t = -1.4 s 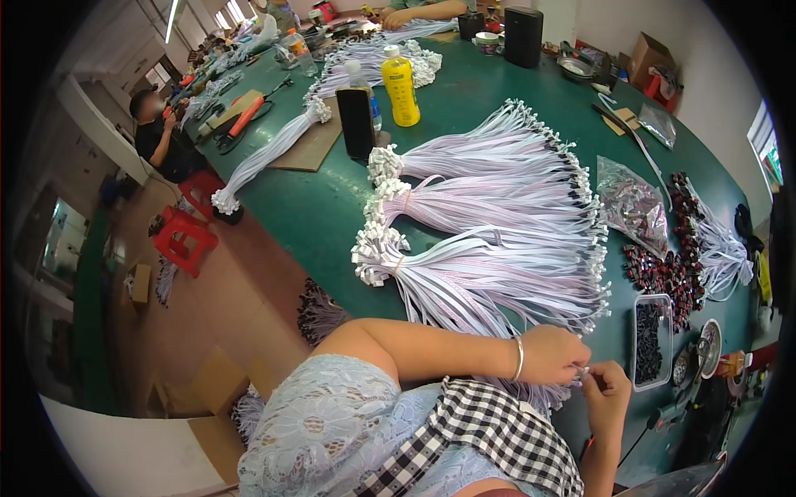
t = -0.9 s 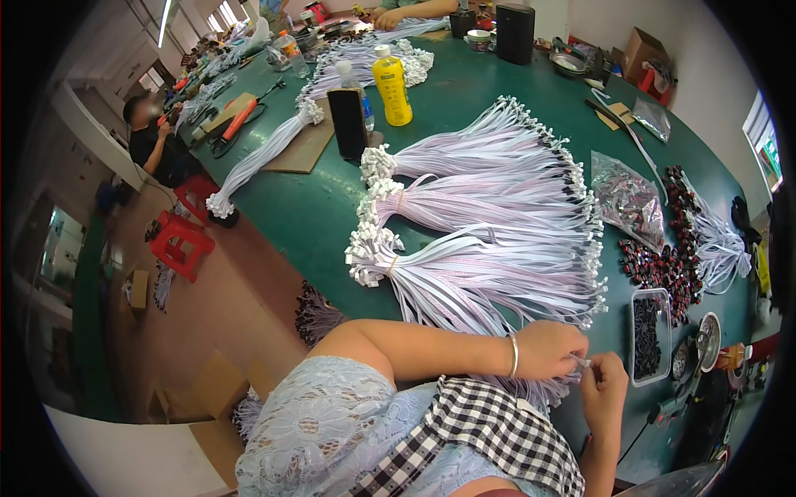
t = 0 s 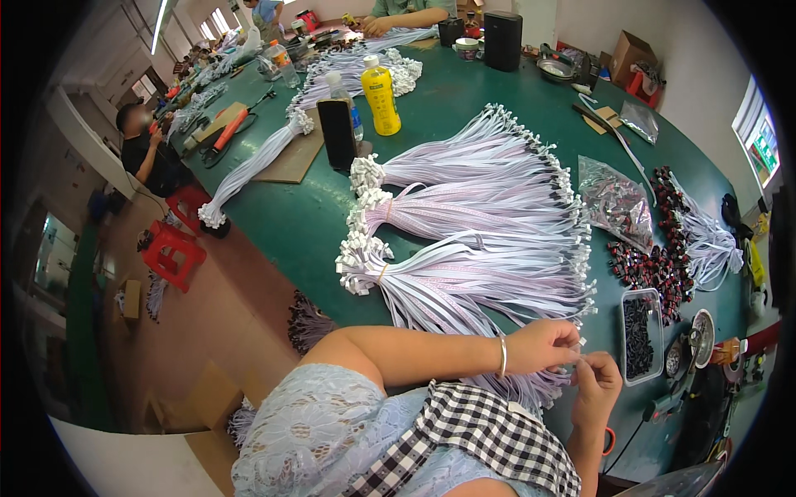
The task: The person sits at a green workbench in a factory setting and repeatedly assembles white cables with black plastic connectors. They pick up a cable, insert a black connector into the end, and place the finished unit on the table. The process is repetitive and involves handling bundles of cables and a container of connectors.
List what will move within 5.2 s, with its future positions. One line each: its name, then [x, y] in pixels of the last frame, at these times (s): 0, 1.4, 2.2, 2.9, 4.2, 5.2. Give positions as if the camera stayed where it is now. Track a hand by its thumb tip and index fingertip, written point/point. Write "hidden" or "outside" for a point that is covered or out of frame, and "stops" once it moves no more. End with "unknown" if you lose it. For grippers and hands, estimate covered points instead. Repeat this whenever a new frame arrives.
white ribbon cable: [578, 349] [555, 345] [557, 345] [566, 359] [592, 339] [557, 352]
left hand: [576, 357]/[572, 355] [557, 357]/[557, 353] [559, 355]/[559, 353] [555, 367]/[565, 353] [582, 346]/[581, 337] [542, 336]/[551, 327]
right hand: [581, 362]/[583, 364] [579, 362]/[578, 354] [575, 359]/[574, 355] [577, 366]/[581, 361] [603, 346]/[603, 331] [638, 343]/[641, 342]

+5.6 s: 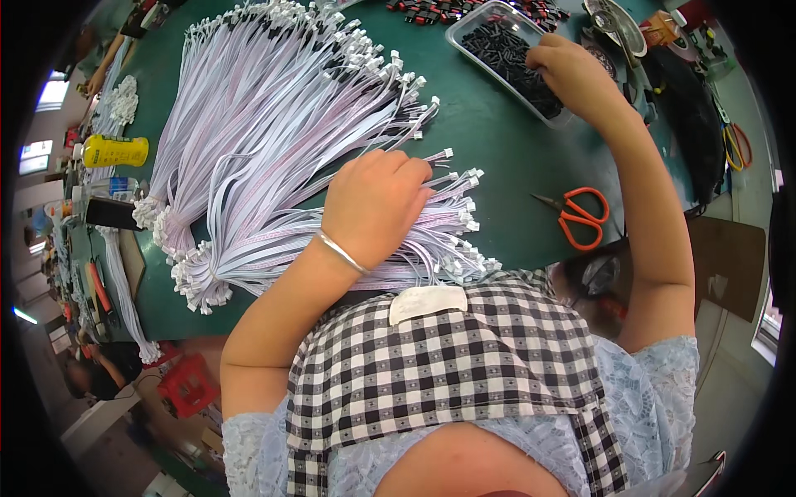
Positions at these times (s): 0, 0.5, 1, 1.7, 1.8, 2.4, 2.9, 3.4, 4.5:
left hand: [423, 192]/[422, 181] [425, 191]/[428, 178] [431, 198]/[429, 190] [432, 190]/[426, 186] [431, 193]/[426, 183] [431, 192]/[425, 185] [426, 190]/[423, 180] [427, 192]/[424, 182] [427, 200]/[425, 163]
right hand: [543, 69]/[534, 63] [519, 83]/[516, 69] [532, 67]/[531, 58] [482, 275]/[465, 270] [473, 201]/[458, 192] [458, 169]/[442, 158] [452, 173]/[446, 163] [449, 176]/[444, 168] [452, 186]/[449, 175]

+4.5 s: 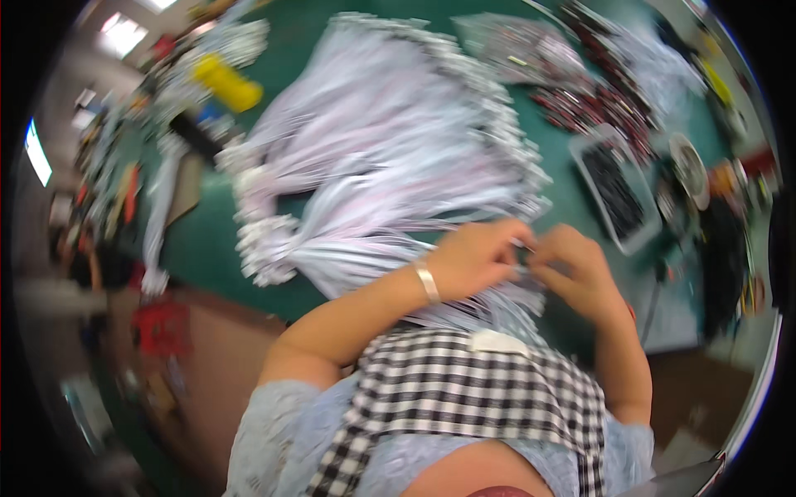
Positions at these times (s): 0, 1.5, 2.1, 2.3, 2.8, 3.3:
left hand: [513, 274]/[524, 244] [506, 247]/[502, 236] [508, 242]/[510, 238] [508, 243]/[508, 239] [507, 252]/[514, 236] [513, 254]/[520, 244]
right hand: [538, 271]/[540, 261] [550, 419]/[425, 365] [624, 198]/[622, 185] [619, 197]/[621, 187] [617, 236]/[616, 235] [569, 295]/[567, 287]

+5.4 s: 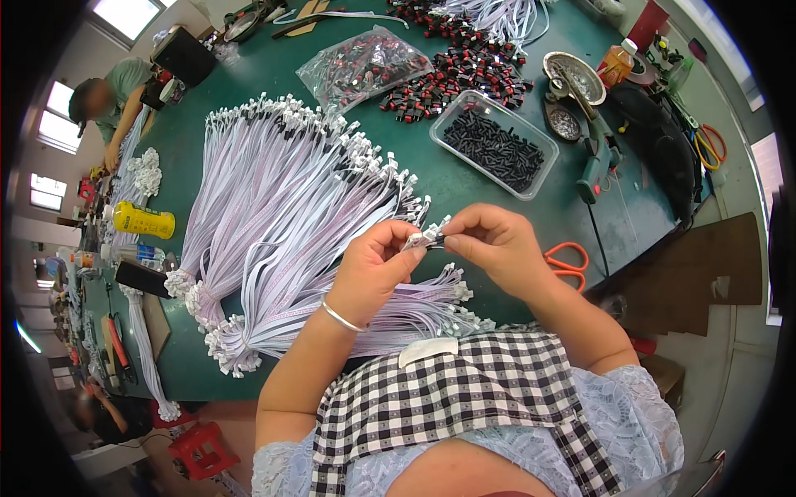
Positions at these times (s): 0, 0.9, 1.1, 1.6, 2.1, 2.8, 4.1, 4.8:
left hand: [420, 253]/[421, 239] [417, 262]/[417, 234] [418, 256]/[419, 235] [385, 228]/[383, 215] [413, 228]/[409, 221] [424, 236]/[427, 225] [434, 223]/[438, 207] [444, 234]/[431, 223]
right hand: [449, 240]/[446, 232] [436, 252]/[434, 241] [433, 252]/[430, 249] [443, 223]/[439, 212] [463, 252]/[450, 228] [500, 153]/[499, 146] [513, 137]/[510, 132] [463, 227]/[454, 223]

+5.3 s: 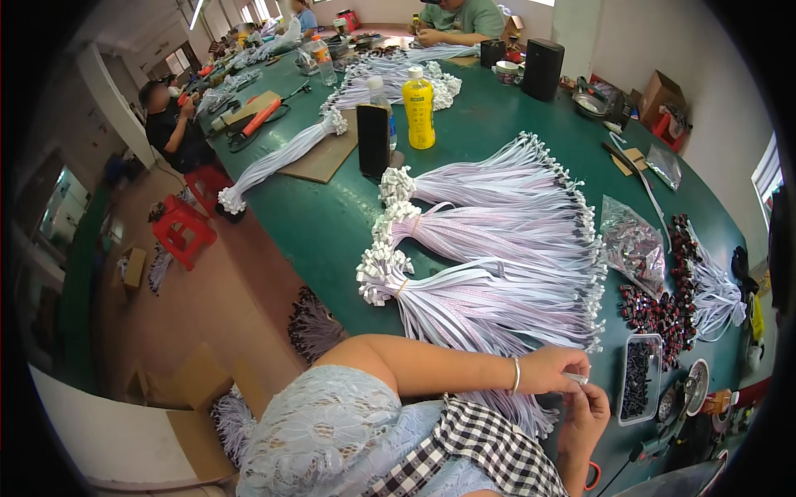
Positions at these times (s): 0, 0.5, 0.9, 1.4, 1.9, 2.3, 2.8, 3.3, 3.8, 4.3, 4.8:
left hand: [576, 388]/[579, 380] [576, 392]/[582, 382] [575, 390]/[575, 383] [576, 384]/[574, 380] [574, 391]/[572, 385] [576, 384]/[573, 380] [574, 388]/[570, 384] [558, 384]/[562, 380] stops
right hand: [580, 391]/[581, 385] [590, 395]/[593, 390] [590, 400]/[596, 395] [586, 403]/[590, 398] [587, 396]/[591, 392] [587, 393]/[592, 389] [588, 391]/[591, 387] [583, 391]/[589, 385] [571, 396]/[577, 388] stops

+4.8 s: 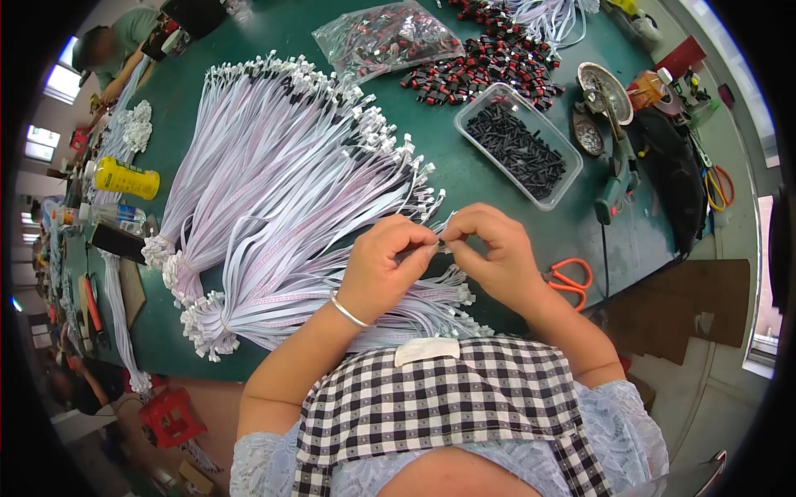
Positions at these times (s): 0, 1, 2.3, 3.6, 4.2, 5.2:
small bunch of white ribbon cables: [440, 239] [441, 219] [441, 233] [441, 233] hidden hidden
white ribbon cable: hidden hidden [441, 276] [440, 271] [428, 248] [463, 257]
left hand: [427, 250]/[430, 243] [441, 229]/[438, 211] [419, 283]/[429, 272] [435, 277]/[445, 259] [450, 268]/[444, 260] [457, 272]/[463, 252]
right hand: [453, 245]/[450, 235] [466, 222]/[457, 212] [526, 149]/[527, 143] [523, 156]/[533, 147] [459, 271]/[463, 264] [506, 231]/[514, 223]

